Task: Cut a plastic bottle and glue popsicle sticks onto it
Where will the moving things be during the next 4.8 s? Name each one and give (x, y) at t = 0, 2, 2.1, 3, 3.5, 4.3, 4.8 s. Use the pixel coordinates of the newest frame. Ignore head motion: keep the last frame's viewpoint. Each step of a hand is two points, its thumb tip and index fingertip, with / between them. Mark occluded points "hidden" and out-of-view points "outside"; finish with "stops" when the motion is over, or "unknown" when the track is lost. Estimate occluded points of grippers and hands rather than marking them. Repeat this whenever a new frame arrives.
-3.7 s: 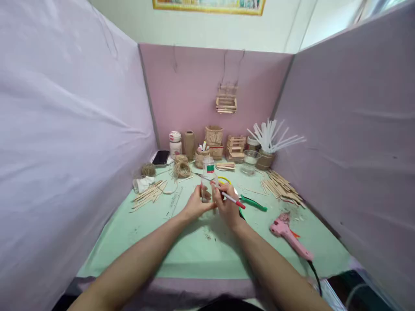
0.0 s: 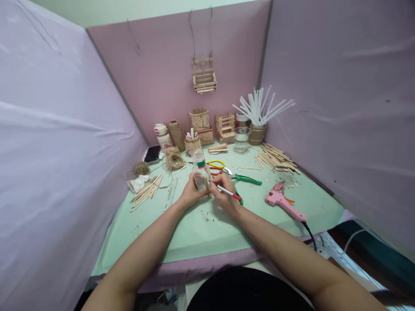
clear plastic bottle: (201, 171) (204, 173) (204, 173) (205, 174) (205, 173) (190, 171) (190, 170)
red pen: (228, 192) (237, 194) (236, 195) (236, 195) (236, 195) (231, 153) (239, 162)
wooden popsicle stick: (209, 179) (213, 186) (213, 186) (214, 186) (214, 185) (199, 180) (199, 177)
left hand: (211, 191)/(201, 176) (218, 196)/(206, 181) (218, 195)/(205, 181) (219, 196)/(205, 184) (219, 195)/(204, 184) (206, 182)/(192, 177) (204, 182)/(191, 176)
right hand: (212, 183)/(215, 185) (217, 180)/(220, 186) (216, 181)/(220, 186) (216, 180)/(221, 186) (216, 180)/(221, 186) (231, 152)/(229, 154) (196, 132)/(201, 132)

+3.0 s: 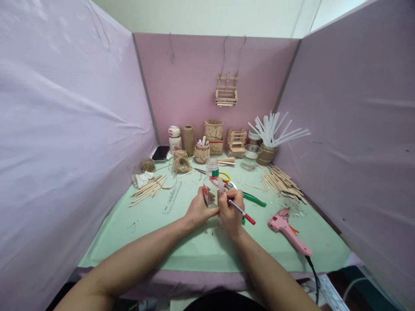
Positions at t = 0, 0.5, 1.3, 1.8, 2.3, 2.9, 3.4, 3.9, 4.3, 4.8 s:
clear plastic bottle: (212, 183) (212, 182) (198, 177) (197, 176) (197, 176) (194, 173) (194, 176) (193, 176) (191, 175) (189, 172)
red pen: (241, 211) (241, 211) (239, 168) (246, 178) stops
white marker pen: (204, 141) (204, 141) (204, 141) (204, 141) (206, 137) (222, 186) (225, 191) (219, 184) (214, 179) (214, 179)
wooden popsicle stick: (219, 197) (219, 196) (206, 188) (205, 185) (205, 184) (202, 181) (202, 184) (201, 184) (199, 182) (196, 179)
left hand: (223, 209)/(210, 193) (223, 208)/(209, 193) (212, 192)/(198, 183) (210, 191)/(198, 183) (209, 191)/(197, 183) (207, 188)/(195, 182) (208, 188)/(197, 181) (207, 187)/(196, 180) (205, 185)/(195, 179) (204, 185)/(194, 179)
right hand: (225, 192)/(228, 199) (225, 192)/(228, 199) (240, 167)/(238, 168) (209, 140)/(213, 141) (205, 127)/(208, 126) (216, 171)/(216, 174) (217, 170)/(218, 178) unknown

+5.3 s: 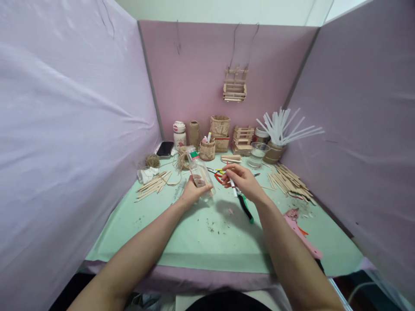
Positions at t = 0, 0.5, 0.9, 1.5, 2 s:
clear plastic bottle: (201, 172) (208, 175) (213, 180) (213, 179) (210, 177)
white marker pen: (232, 185) (253, 171) (258, 180) (258, 182) (252, 195)
wooden popsicle stick: (208, 180) (215, 184) (220, 190) stops
right hand: (226, 171)/(222, 169) (237, 174)/(233, 177) (241, 177)/(237, 179) (241, 178)/(236, 181) (232, 187)/(232, 185)

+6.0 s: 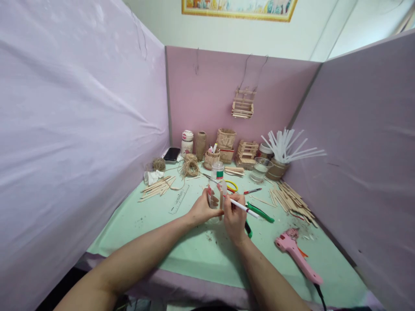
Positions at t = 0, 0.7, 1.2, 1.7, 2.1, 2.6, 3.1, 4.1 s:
white marker pen: (244, 207) (245, 206) (244, 206) (242, 206) (252, 205) (255, 204) (250, 205) (230, 204)
right hand: (229, 196)/(229, 202) (231, 195)/(232, 201) (230, 195)/(230, 202) (229, 195)/(230, 201) (236, 193)/(237, 199) (239, 193)/(239, 198) (237, 192)/(236, 191) (219, 196)/(228, 193)

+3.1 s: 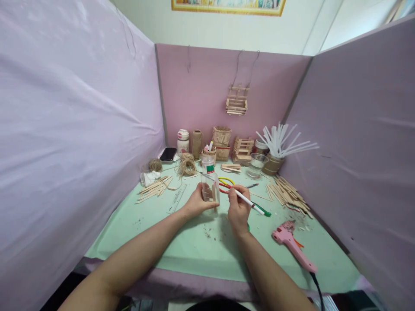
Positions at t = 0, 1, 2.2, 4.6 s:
white marker pen: (246, 200) (228, 200) (274, 176) hidden
wooden popsicle stick: (215, 194) (217, 194) (270, 179) hidden
left hand: (219, 204)/(209, 188) (219, 200)/(210, 188) (215, 194)/(202, 184) (196, 168)/(194, 168)
right hand: (233, 188)/(232, 188) (215, 193)/(224, 190) (273, 176)/(271, 172) unknown

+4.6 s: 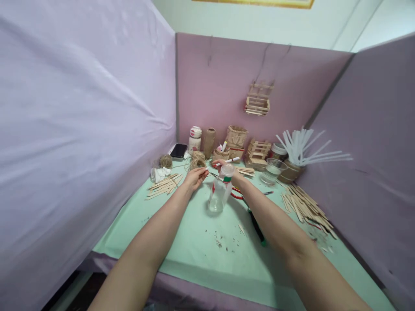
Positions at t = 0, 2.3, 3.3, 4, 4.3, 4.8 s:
white marker pen: hidden (221, 162) (224, 147) stops
clear plastic ruler: (186, 198) (186, 198) (186, 198) (189, 197) (208, 199) (251, 197)
left hand: (207, 168)/(206, 168) (214, 176)/(211, 169) (191, 176)/(192, 176) (192, 193)/(191, 181) (213, 205)/(201, 201) (219, 208)/(204, 173)

